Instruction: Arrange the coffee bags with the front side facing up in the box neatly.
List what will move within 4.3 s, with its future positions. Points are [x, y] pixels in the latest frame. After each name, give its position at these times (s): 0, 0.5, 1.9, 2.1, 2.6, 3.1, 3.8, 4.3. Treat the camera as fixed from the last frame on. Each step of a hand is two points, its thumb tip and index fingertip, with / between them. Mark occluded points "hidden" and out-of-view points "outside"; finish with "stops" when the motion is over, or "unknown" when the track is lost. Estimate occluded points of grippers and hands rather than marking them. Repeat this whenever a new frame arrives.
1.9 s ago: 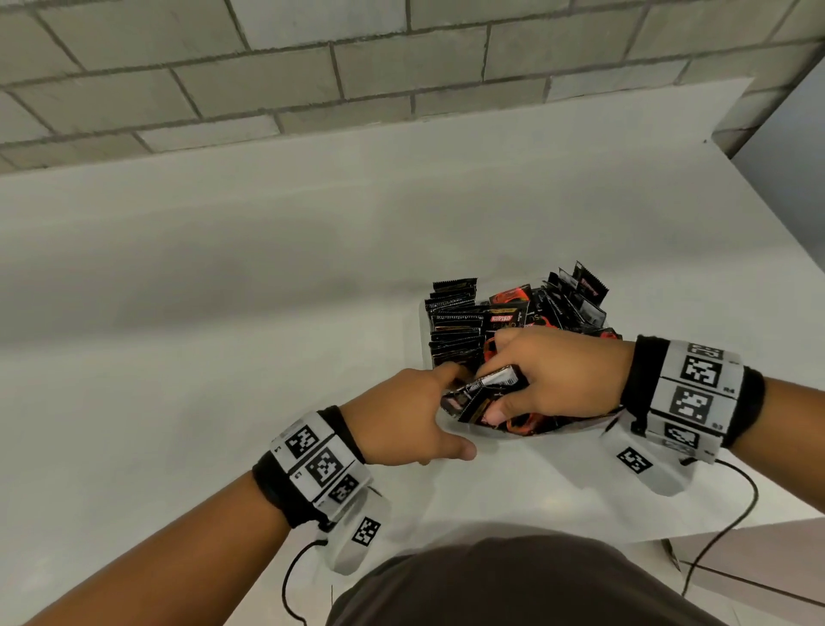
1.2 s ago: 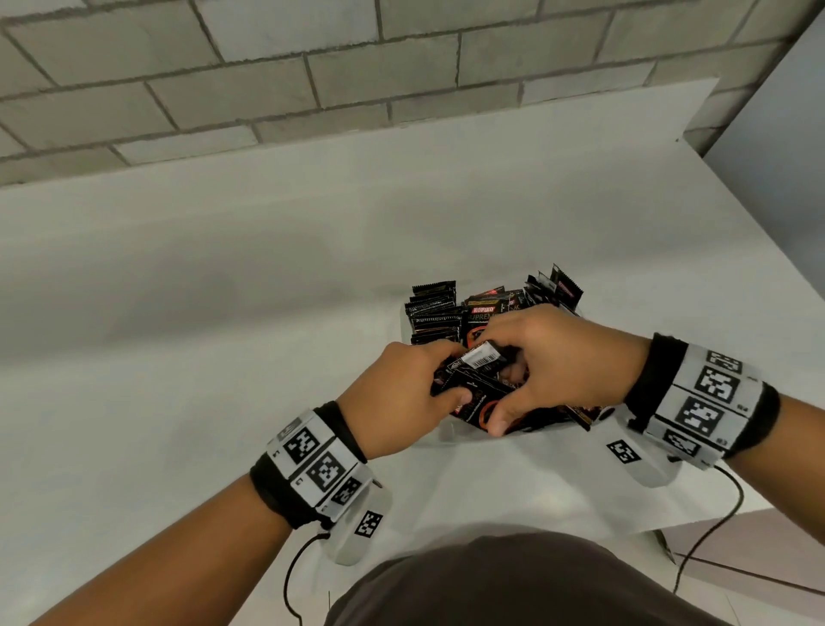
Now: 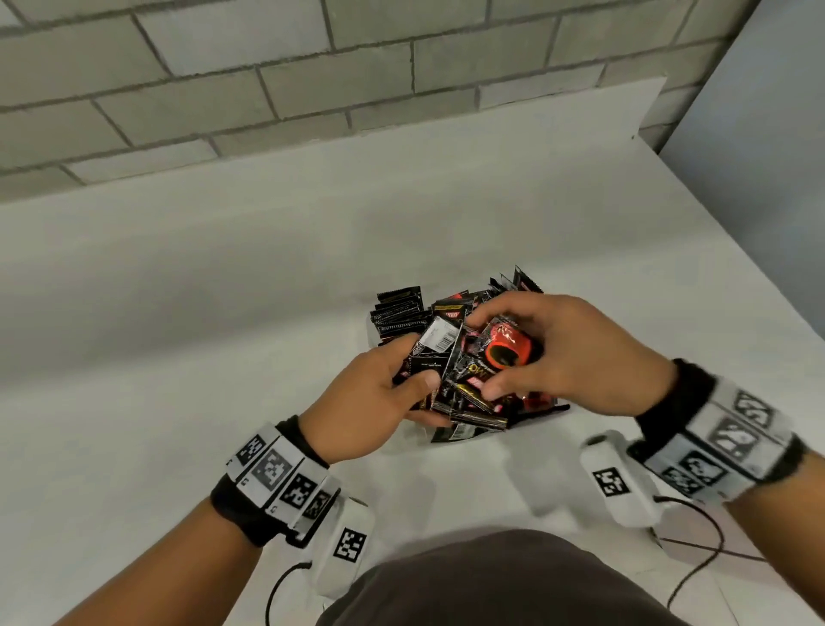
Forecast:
bunch of black and red coffee bags: [445, 368] [466, 353] [393, 310] [338, 327] [397, 447] [378, 437] [397, 465] [406, 464]
black and red coffee bag: hidden hidden [478, 387] [473, 382] [490, 397] [418, 381] [397, 380] [397, 380]
left hand: [432, 372]/[448, 341] [469, 363]/[474, 333] [402, 317]/[404, 290] [338, 332]/[352, 306] [396, 448]/[430, 418] [374, 439]/[404, 403] [390, 465]/[419, 430] [401, 466]/[418, 443]
right hand: [485, 401]/[469, 329] [484, 403]/[465, 320] [440, 315]/[449, 312] [460, 393]/[468, 372] [477, 363]/[495, 367] [429, 375]/[420, 364] [401, 371]/[389, 339] [445, 320]/[427, 306]

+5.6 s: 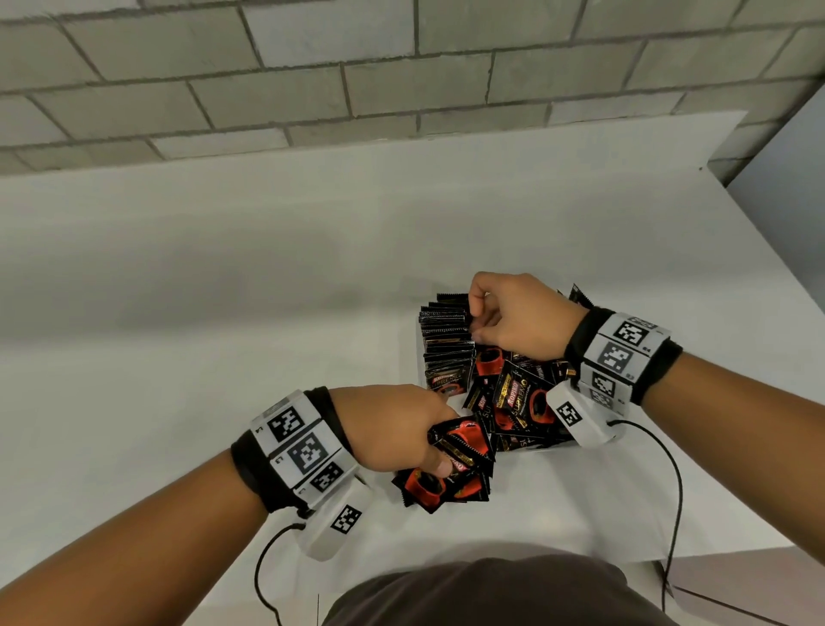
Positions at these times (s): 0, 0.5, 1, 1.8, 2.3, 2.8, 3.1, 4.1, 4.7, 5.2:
bunch of black and red coffee bags: [450, 465] [447, 457] [445, 457] [431, 407] [430, 397] [404, 395] [361, 383] [427, 459] [418, 465] [408, 447]
black and red coffee bag: hidden hidden hidden [442, 395] [467, 381] [472, 378] [450, 386] [445, 387] [448, 398] hidden
left hand: [452, 467]/[453, 454] [449, 461]/[457, 444] [445, 459]/[452, 445] [440, 410]/[449, 388] [434, 410]/[445, 384] [402, 402]/[416, 382] [360, 395]/[375, 374] [412, 429]/[469, 421] [405, 433]/[436, 380] [404, 437]/[426, 426]
right hand: [477, 334]/[476, 318] [471, 305]/[459, 296] [461, 378]/[459, 359] [445, 403]/[466, 378] [468, 366]/[454, 327] [480, 366]/[482, 355] [474, 370]/[471, 361] [444, 362]/[447, 359] [453, 393]/[443, 351] [452, 342]/[456, 335]

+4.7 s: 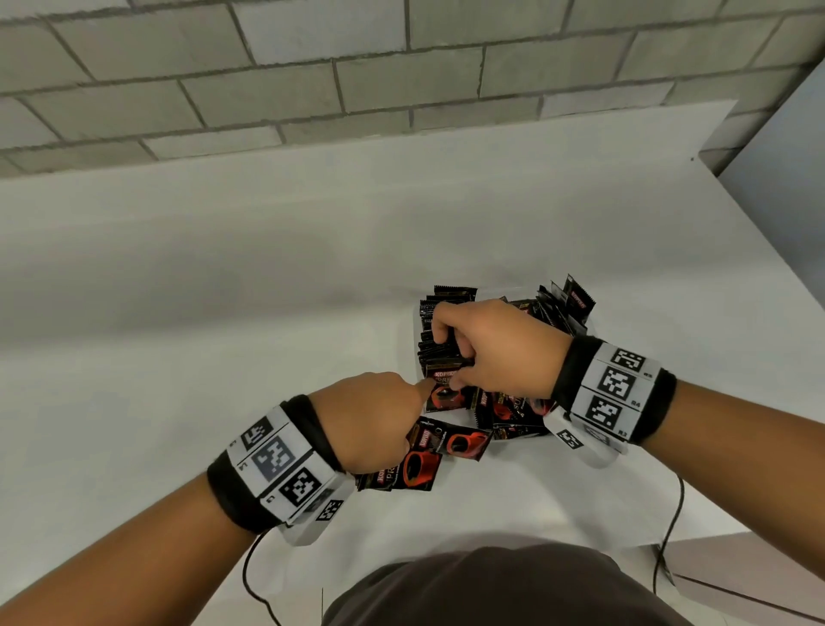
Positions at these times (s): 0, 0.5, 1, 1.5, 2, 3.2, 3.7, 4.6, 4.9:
bunch of black and red coffee bags: [419, 457] [408, 438] [405, 394] [351, 394] [365, 375] [383, 346] [354, 343] [385, 344] [376, 334]
black and red coffee bag: hidden [440, 401] [482, 328] [479, 369] [455, 385] hidden hidden hidden hidden
black and red coffee bag: hidden hidden [412, 401] [361, 405] [370, 388] [450, 357] [449, 394] hidden hidden
black and red coffee bag: hidden hidden hidden hidden hidden [405, 361] [371, 357] [419, 371] [460, 347]
left hand: [405, 425]/[434, 373] [405, 428]/[426, 417] [400, 390]/[412, 366] [345, 391]/[355, 375] [356, 372]/[350, 367] [386, 363]/[396, 319] [351, 357]/[358, 321] [395, 368]/[405, 324] [385, 354]/[395, 309]
right hand: [452, 384]/[441, 343] [450, 333]/[454, 326] [493, 331]/[480, 316] [478, 354]/[474, 346] [470, 365]/[456, 364] [464, 355]/[427, 313] [472, 394]/[472, 387] [436, 331]/[445, 310] [470, 320]/[455, 315]

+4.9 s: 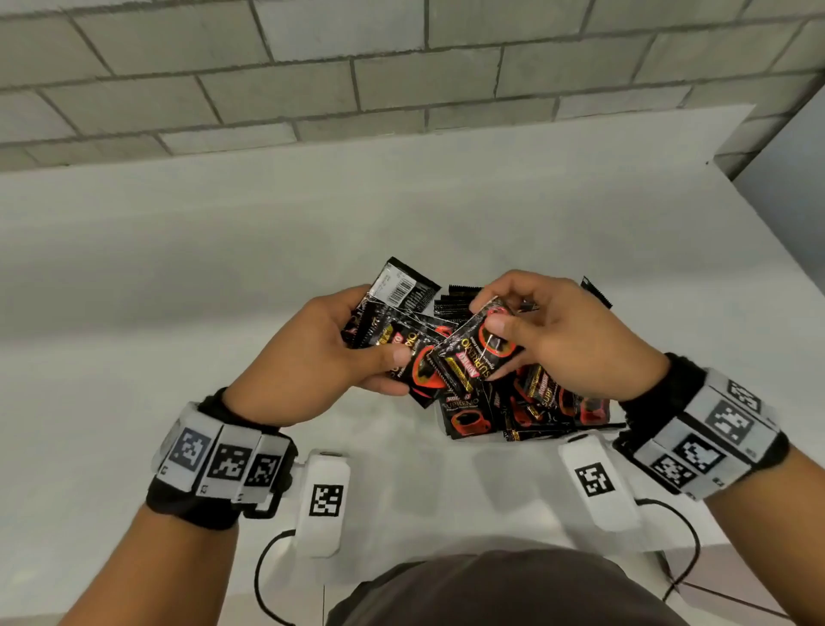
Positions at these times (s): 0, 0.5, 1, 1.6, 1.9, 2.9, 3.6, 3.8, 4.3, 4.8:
bunch of black and red coffee bags: [394, 332] [367, 341] [375, 342] [414, 328] [375, 318] [406, 311] [389, 340] [416, 349] hidden hidden
black and red coffee bag: [478, 347] [476, 387] [462, 387] hidden hidden hidden hidden hidden hidden hidden
black and red coffee bag: [415, 356] [381, 361] [388, 363] [457, 365] [481, 368] hidden hidden hidden hidden hidden
black and red coffee bag: hidden hidden hidden hidden [398, 346] [449, 374] [469, 411] hidden hidden hidden
black and red coffee bag: hidden hidden hidden hidden hidden hidden [400, 362] [431, 375] [482, 390] [468, 392]
black and red coffee bag: hidden hidden hidden hidden hidden hidden [384, 312] [410, 320] [386, 315] [443, 364]
left hand: [404, 353]/[413, 307] [366, 355]/[372, 315] [377, 355]/[383, 313] [419, 348]/[429, 316] [371, 325]/[376, 292] [417, 337]/[422, 313] [401, 354]/[396, 328] [430, 367]/[429, 330] [377, 329]/[374, 319] [420, 365]/[427, 351]
right hand: [489, 320]/[474, 314] [500, 409]/[509, 392] [468, 394]/[489, 370] [469, 361]/[453, 306] [496, 371]/[493, 352] [450, 363]/[452, 328] [469, 423]/[490, 377] [460, 364]/[478, 339] [496, 382]/[485, 368] [490, 412]/[488, 377]

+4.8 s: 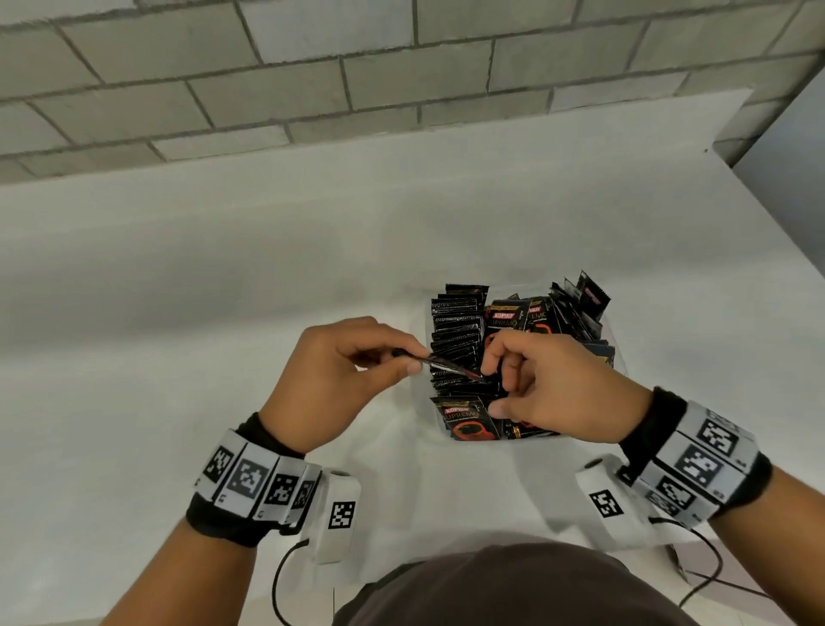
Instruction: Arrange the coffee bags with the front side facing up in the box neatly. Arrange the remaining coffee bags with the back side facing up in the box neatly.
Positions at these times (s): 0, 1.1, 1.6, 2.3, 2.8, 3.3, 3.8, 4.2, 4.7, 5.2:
black and red coffee bag: [441, 364] [467, 384] [473, 418] [460, 402] hidden hidden hidden hidden hidden hidden
thick stack of black and red coffee bags: hidden hidden hidden hidden hidden hidden [520, 328] [505, 322] [502, 333] [501, 340]
left hand: [417, 366]/[424, 352] [443, 387]/[456, 373] [461, 427]/[454, 416] [457, 423]/[447, 366] [451, 415]/[446, 358] [452, 409]/[450, 329] [470, 432]/[468, 324] [482, 429]/[486, 286] [479, 410]/[478, 291] [479, 406]/[473, 292]
right hand: [489, 411]/[487, 376] [489, 410]/[479, 379] [499, 410]/[499, 391] [471, 422]/[476, 377] [485, 395]/[489, 329] [490, 346]/[481, 323] [550, 272]/[541, 272] [481, 337]/[531, 319] [486, 374]/[512, 323] [495, 396]/[513, 337]

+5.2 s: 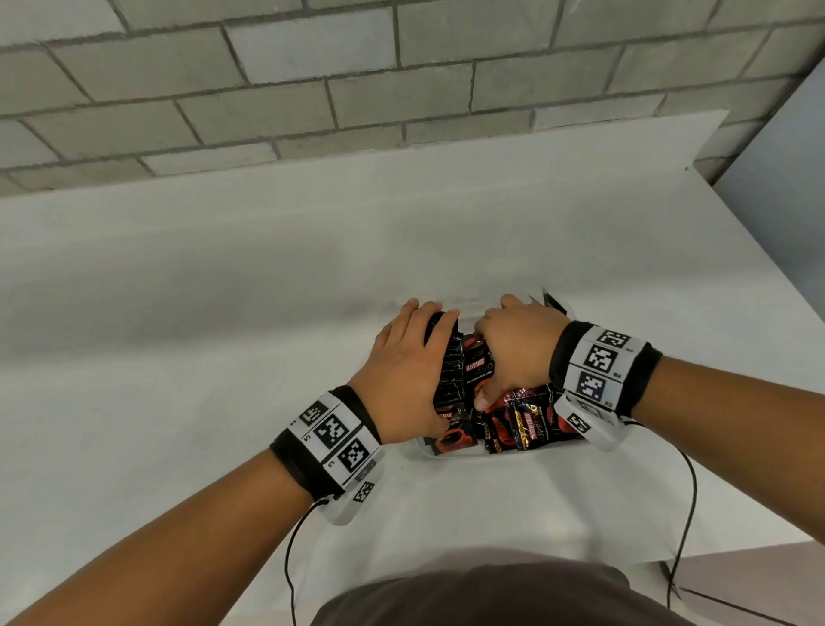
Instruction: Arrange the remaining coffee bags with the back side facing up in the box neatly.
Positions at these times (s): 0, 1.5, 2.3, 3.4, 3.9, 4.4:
thick stack of black and red coffee bags: [480, 355] [547, 285] [555, 266] [465, 308] [373, 294] [388, 327]
left hand: [457, 422]/[452, 308] [493, 411]/[471, 295] [523, 355]/[516, 284] [492, 299]/[498, 294] [391, 294]/[390, 281] [404, 331]/[401, 311]
right hand: [472, 412]/[493, 352] [526, 311]/[519, 279] [555, 270]/[526, 243] [460, 360]/[457, 253] [474, 361]/[487, 345] [496, 380]/[482, 355]

